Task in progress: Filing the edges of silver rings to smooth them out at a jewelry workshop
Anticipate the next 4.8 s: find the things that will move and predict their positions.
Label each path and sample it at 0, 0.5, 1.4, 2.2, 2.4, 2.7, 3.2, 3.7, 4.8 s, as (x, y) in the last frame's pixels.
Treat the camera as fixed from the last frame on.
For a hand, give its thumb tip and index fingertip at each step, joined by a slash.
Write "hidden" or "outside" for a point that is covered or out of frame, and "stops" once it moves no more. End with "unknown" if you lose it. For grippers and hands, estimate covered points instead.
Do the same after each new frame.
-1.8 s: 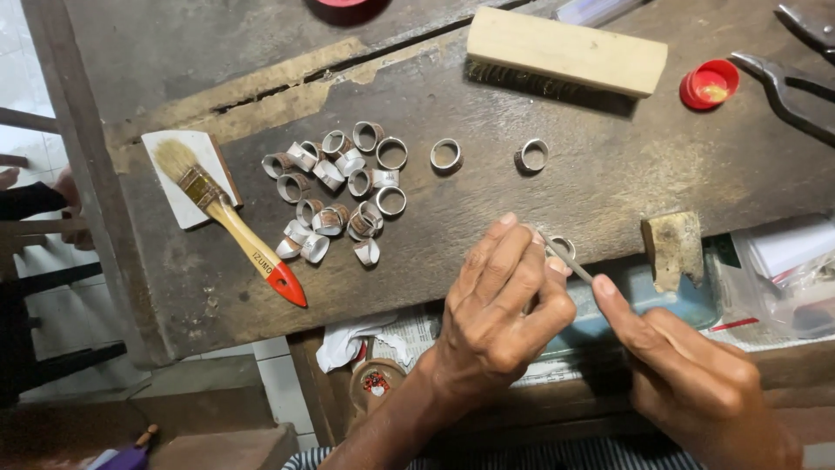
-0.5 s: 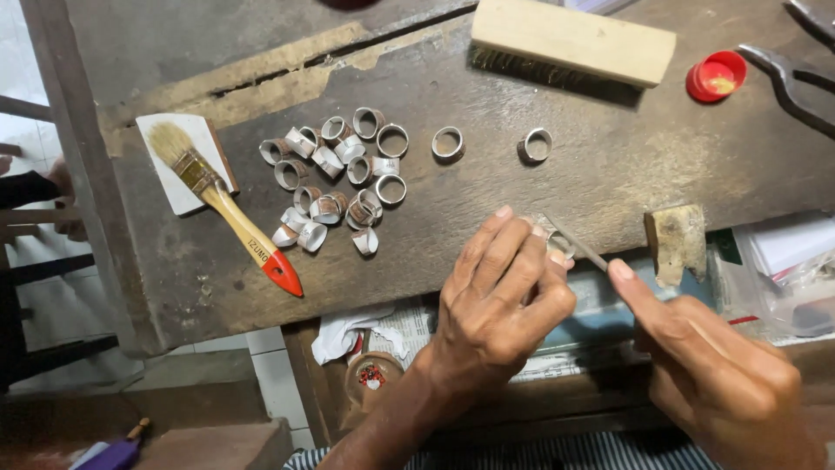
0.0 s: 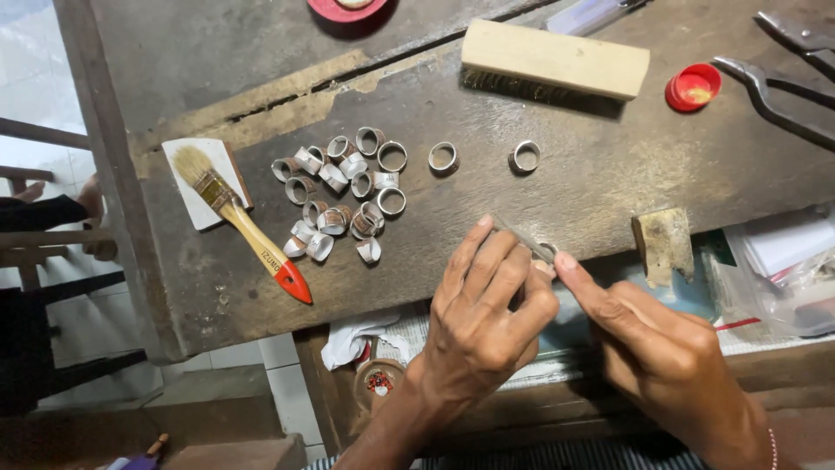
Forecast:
slim metal hand file: (532, 245) (569, 276) (572, 276) (545, 245) (563, 274) (556, 256) (566, 264) (563, 271) (555, 271)
left hand: (537, 273)/(541, 282) (533, 265)/(526, 290) stops
right hand: (607, 312)/(568, 269) (643, 328)/(599, 295) (634, 330)/(601, 291) (612, 312)/(580, 267) (651, 331)/(590, 293) (638, 310)/(592, 278) (637, 319)/(595, 283) (639, 326)/(594, 289) (647, 335)/(587, 292)

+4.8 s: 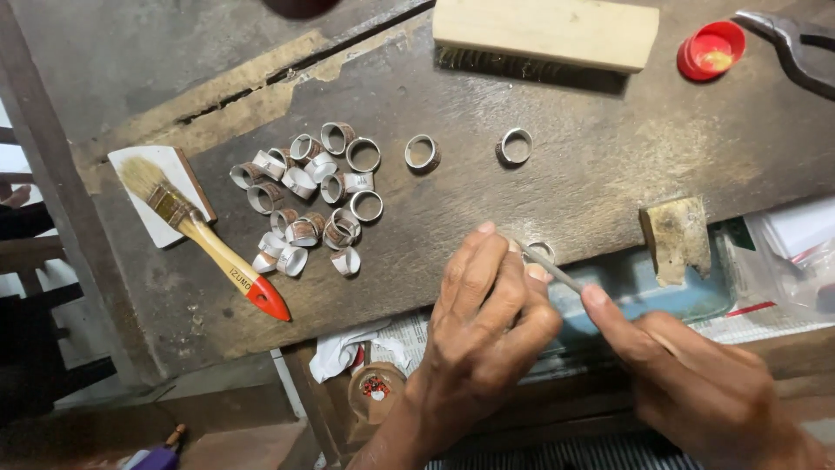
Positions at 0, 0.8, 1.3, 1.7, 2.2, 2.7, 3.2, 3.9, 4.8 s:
slim metal hand file: (557, 273) (533, 246) (564, 280) (568, 283) (566, 286) (556, 273) (540, 260) (567, 275) (558, 280)
left hand: (540, 275)/(531, 303) (549, 294)/(542, 287) (548, 282)/(534, 307) (543, 282)/(533, 311) (550, 278)/(536, 302) (548, 280)/(535, 302) (550, 285)/(540, 294) (547, 281)/(535, 291) (535, 300)/(544, 284)
right hand: (659, 341)/(593, 298) (610, 313)/(574, 271) (639, 335)/(597, 301) (642, 337)/(601, 303) (644, 343)/(602, 309) (639, 344)/(593, 304) (630, 324)/(576, 290) (649, 336)/(600, 298) (643, 345)/(597, 303)

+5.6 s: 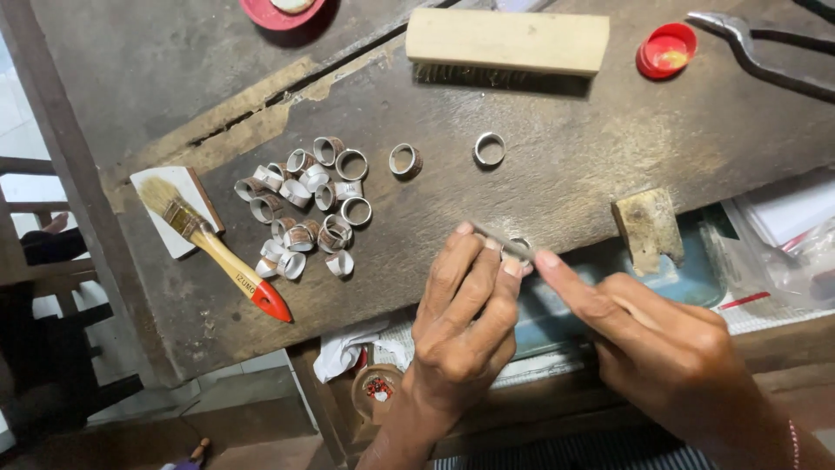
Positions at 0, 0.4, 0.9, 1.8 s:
slim metal hand file: (511, 248) (507, 237) (534, 252) (523, 251)
left hand: (503, 291)/(515, 272) (510, 288)/(520, 276) (541, 277)/(522, 272) (525, 278)/(517, 288)
right hand: (611, 314)/(548, 270) (602, 296)/(541, 259) (605, 310)/(576, 271) (605, 312)/(557, 276)

